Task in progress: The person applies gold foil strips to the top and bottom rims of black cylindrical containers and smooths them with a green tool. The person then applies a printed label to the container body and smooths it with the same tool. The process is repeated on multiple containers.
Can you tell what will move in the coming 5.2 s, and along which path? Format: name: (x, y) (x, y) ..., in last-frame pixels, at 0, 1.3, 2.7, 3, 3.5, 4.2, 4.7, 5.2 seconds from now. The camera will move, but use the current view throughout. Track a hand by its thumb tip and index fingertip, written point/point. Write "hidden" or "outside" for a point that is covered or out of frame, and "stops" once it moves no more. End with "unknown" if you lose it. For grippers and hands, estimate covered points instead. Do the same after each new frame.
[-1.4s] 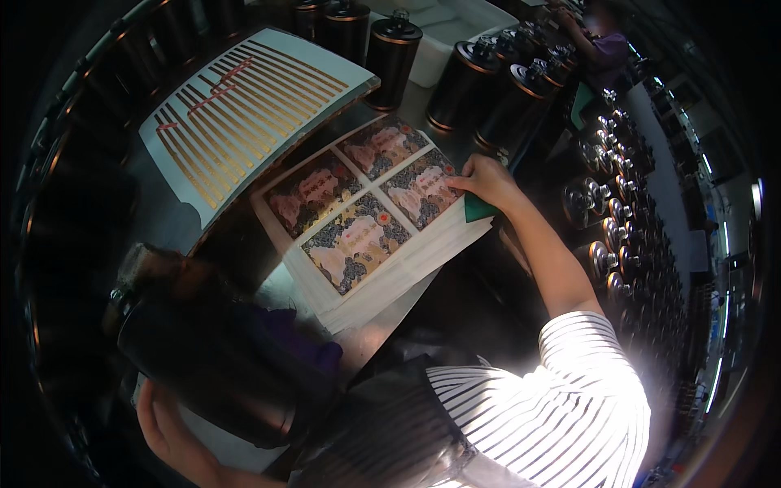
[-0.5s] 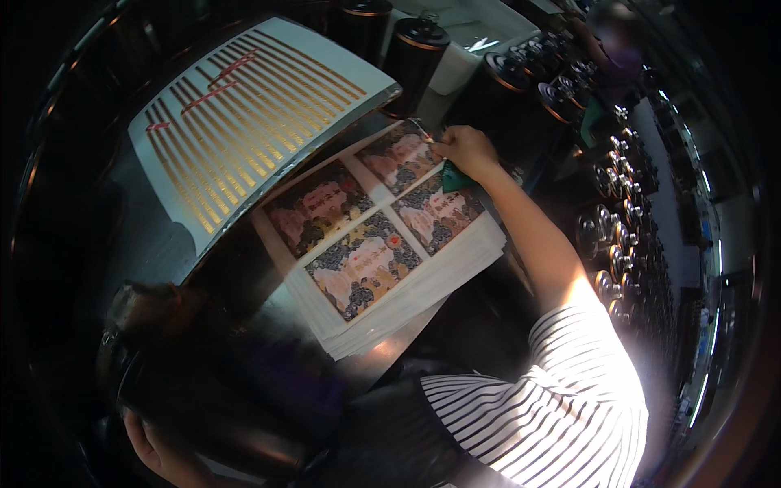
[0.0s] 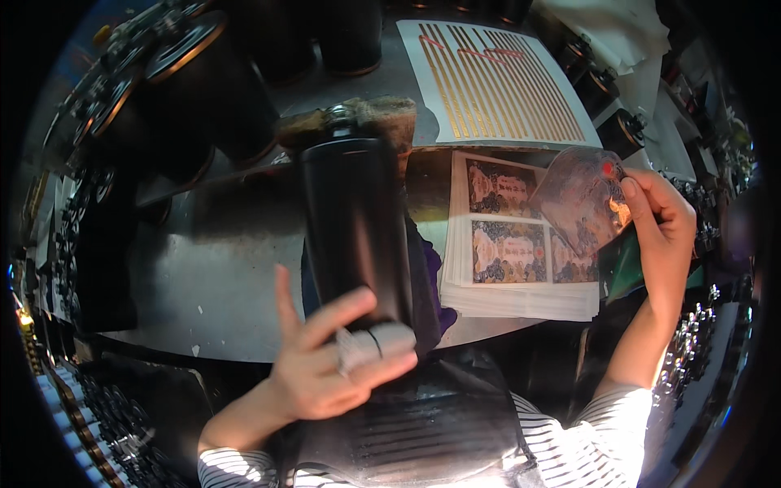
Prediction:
printed dragon label: (583, 201) (360, 290) (375, 248) (369, 249) (363, 244) (368, 250) stops
green squeegee: (625, 266) (491, 301) (469, 380) (477, 327) (437, 301) (446, 311) (466, 325) (457, 308)
left hand: (365, 360)/(406, 343) (281, 241)/(300, 253) (339, 333)/(319, 342) (304, 295)/(303, 260) (281, 163)/(312, 148) (292, 169)/(303, 147) (333, 358)/(304, 207) (326, 327)/(286, 187)
right hand: (626, 189)/(621, 179) (396, 222)/(390, 214) (420, 325)/(414, 319) (451, 265)/(453, 236) (385, 284)/(419, 144) (402, 310)/(423, 160) (426, 352)/(423, 168) (421, 335)/(412, 160)

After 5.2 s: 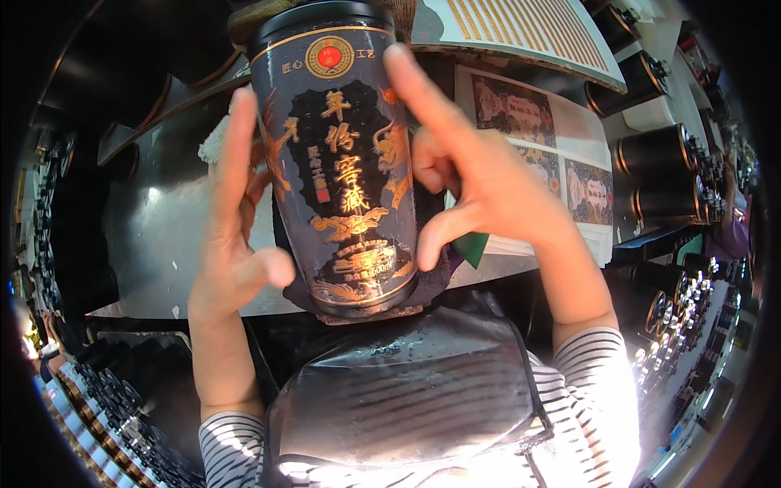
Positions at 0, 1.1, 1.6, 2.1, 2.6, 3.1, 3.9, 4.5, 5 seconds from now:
black cylindrical bottle: (342, 165) (325, 161) (312, 179) (316, 176) (316, 176) (338, 159) (336, 166) stops
green squeegee: (471, 248) (475, 288) (595, 137) (540, 198) (460, 273) (379, 337) (371, 347) (296, 29) (400, 326)
left hand: (291, 284)/(241, 105) (352, 332)/(269, 156) (358, 287)/(288, 166) (220, 245)/(223, 192) (234, 264)/(241, 225) (374, 308)/(261, 195) (373, 289)/(273, 198) (361, 290)/(285, 204) (356, 293)/(283, 195)
right hand: (422, 283)/(404, 54) (425, 302)/(420, 81) (574, 136)/(586, 69) (304, 260)/(285, 235) (362, 89)/(378, 68) (403, 323)/(399, 322) (398, 337)/(399, 321) (350, 108)/(361, 94) (516, 305)/(516, 306)

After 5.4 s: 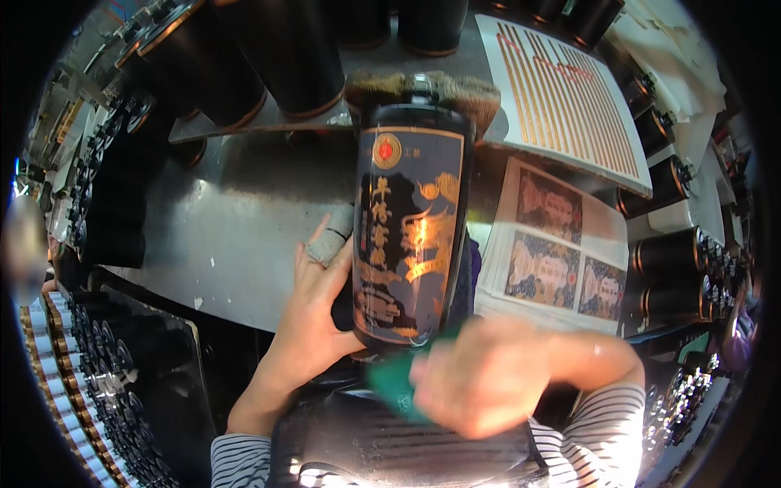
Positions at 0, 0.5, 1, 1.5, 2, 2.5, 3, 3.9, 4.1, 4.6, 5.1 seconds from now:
black cylindrical bottle: (410, 229) (416, 232) (418, 231) (398, 225) (391, 226) (412, 232) (420, 237) stops
printed dragon label: (406, 234) (418, 237) (449, 238) (440, 214) (395, 230) (412, 231) (421, 247) stops
green squeegee: (400, 378) (451, 249) (519, 170) (370, 281) (624, 296) (640, 256) (586, 416) (626, 302) (590, 256) (537, 206) (536, 204)
gold foil strip: (620, 116) (620, 116) (620, 116) (620, 116) (620, 116) (627, 150) (543, 320) (536, 251) (480, 192) (435, 160) (439, 163)
left hand: (390, 332)/(360, 236) (397, 338)/(352, 229) (411, 340)/(349, 224) (298, 342)/(283, 246) (398, 342)/(331, 229) (345, 313)/(350, 236) (538, 355)/(527, 364) (482, 232)/(461, 220) (416, 151)/(386, 157) (371, 111)/(354, 129) (376, 121)/(361, 128)
right hand: (454, 322)/(447, 318) (470, 264)/(475, 235) (495, 230)/(504, 203) (422, 324)/(406, 323) (635, 240)/(624, 241) (646, 218)/(652, 210) (569, 360)/(580, 329) (556, 211)/(533, 215) (520, 172)/(527, 176) (470, 138)/(494, 142) (469, 144)/(501, 142)

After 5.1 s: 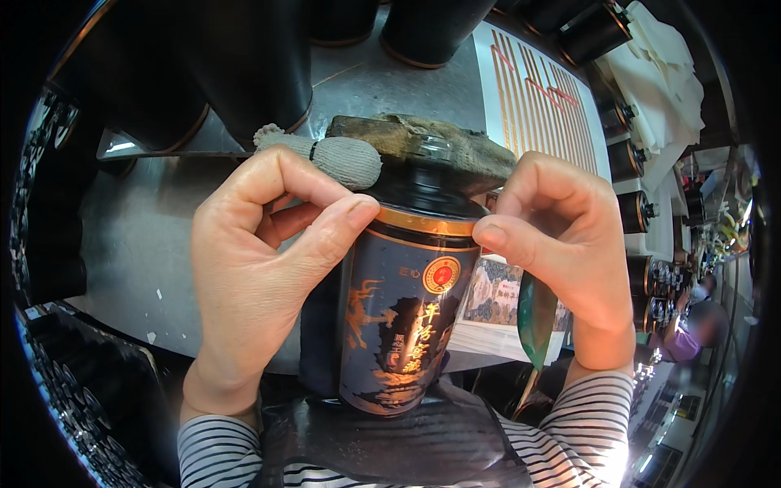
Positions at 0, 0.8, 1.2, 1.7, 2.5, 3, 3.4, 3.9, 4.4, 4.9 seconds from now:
black cylindrical bottle: (403, 305) (409, 303) (421, 300) (431, 309) (407, 297) (402, 297) (361, 257) (411, 301) (398, 301) (431, 298)
printed dragon label: (403, 317) (413, 316) (431, 306) (432, 315) (414, 309) (397, 298) hidden hidden hidden hidden
green squeegee: (536, 320) (535, 316) (539, 320) (551, 309) (553, 313) (545, 318) (561, 304) (557, 309) (543, 322) (557, 306)
gold foil strip: (423, 223) (407, 226) (425, 231) (464, 232) (478, 230) (449, 225) (415, 222) (487, 229) (446, 223) (502, 227)
left hand: (369, 204)/(345, 202) (358, 191)/(334, 137) (403, 316)/(379, 211) (396, 310)/(406, 221) (402, 325)/(394, 205) (461, 354)/(362, 188) (416, 304)/(494, 232) (425, 323)/(418, 210) (457, 346)/(349, 188) (444, 307)/(440, 190)
right hand: (475, 235)/(509, 235) (481, 230)/(512, 232) (479, 227)/(508, 233) (517, 194)/(509, 231) (511, 223)/(506, 234) (505, 220)/(504, 228) (538, 200)/(519, 222) (521, 221)/(520, 227) (509, 226)/(509, 226) (533, 207)/(519, 224)

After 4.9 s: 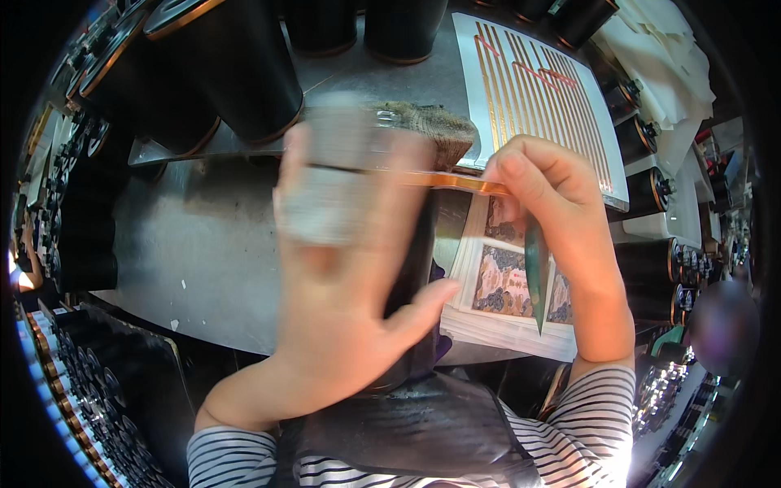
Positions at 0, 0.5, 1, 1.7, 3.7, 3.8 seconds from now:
black cylindrical bottle: (409, 268) (408, 319) (383, 271) (387, 274) (442, 296) (442, 296)
printed dragon label: hidden hidden hidden (407, 288) (462, 307) (462, 307)
green squeegee: (536, 271) (532, 275) (507, 303) (473, 339) (606, 253) (600, 259)
gold foil strip: (445, 181) (357, 180) (392, 180) (421, 180) (429, 183) (429, 183)
gold foil strip: (594, 116) (594, 116) (594, 116) (594, 116) (609, 152) (605, 153)
left hand: (417, 275)/(383, 153) (378, 269)/(422, 193) (365, 270)/(334, 175) (363, 266)/(372, 173) (357, 347)/(359, 278) (393, 389)/(399, 326)
right hand: (491, 165)/(488, 189) (482, 181)/(482, 193) unknown

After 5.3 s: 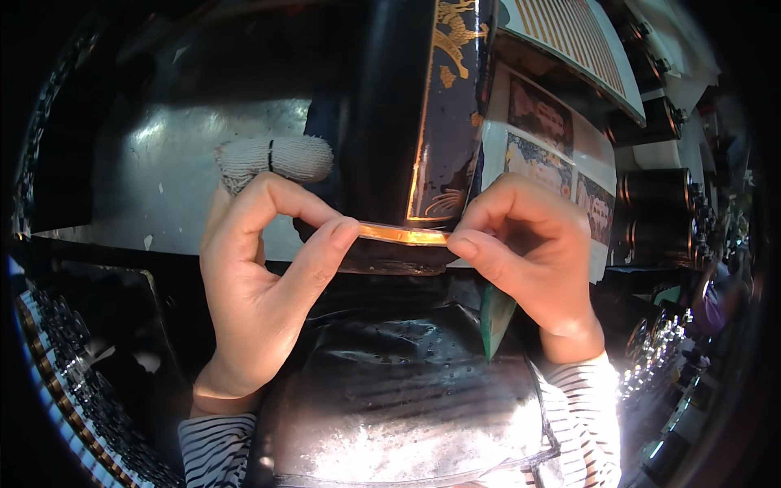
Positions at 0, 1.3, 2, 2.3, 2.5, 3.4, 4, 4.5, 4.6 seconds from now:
black cylindrical bottle: (415, 116) (417, 96) (417, 116) (406, 110) (404, 109) (400, 113) (399, 116) (411, 117) (400, 116)
printed dragon label: (451, 110) (472, 93) (450, 117) (423, 113) (407, 104) (389, 112) (365, 109) (371, 95) (340, 101)
green squeegee: (495, 317) (490, 303) (508, 288) (512, 299) (512, 300) (518, 297) (506, 297) (520, 299) (505, 301)
gold foil strip: (403, 234) (386, 236) (385, 246) (402, 239) (397, 240) (415, 241) (389, 242) (405, 239) (391, 239)
left hand: (350, 226)/(333, 233) (372, 285)/(402, 251) (406, 275)/(451, 263) (396, 228)/(366, 134) (360, 240)/(322, 168) (365, 281)/(391, 249) (354, 250)/(312, 184) (403, 218)/(377, 132) (375, 235)/(317, 151)
right hand: (451, 243)/(466, 239) (445, 242)/(478, 237) (480, 200)/(475, 226) (462, 224)/(467, 230) (455, 234)/(463, 232) (460, 225)/(461, 228) (447, 235)/(462, 230) (465, 226)/(465, 230) (446, 236)/(464, 232)

